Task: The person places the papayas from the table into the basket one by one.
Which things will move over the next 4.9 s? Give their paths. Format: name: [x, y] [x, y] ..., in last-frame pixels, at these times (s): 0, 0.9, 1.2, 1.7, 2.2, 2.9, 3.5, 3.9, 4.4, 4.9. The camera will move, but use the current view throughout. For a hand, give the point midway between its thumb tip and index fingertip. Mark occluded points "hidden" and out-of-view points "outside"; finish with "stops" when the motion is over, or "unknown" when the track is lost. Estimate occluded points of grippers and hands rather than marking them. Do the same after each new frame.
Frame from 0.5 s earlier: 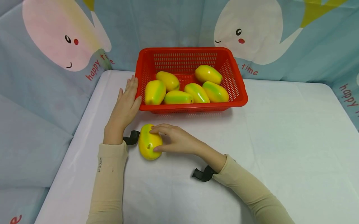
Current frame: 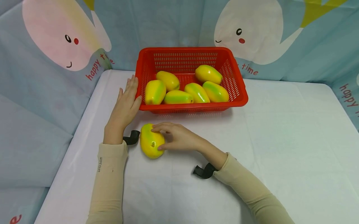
yellow-green papaya: [152, 141] [157, 137] [160, 134] [163, 129] [164, 126] [165, 124] [164, 126] [162, 131] [165, 125] [170, 118]
right hand: [151, 141] [153, 138] [157, 134] [159, 128] [161, 125] [163, 123] [162, 125] [160, 129] [165, 124] [172, 117]

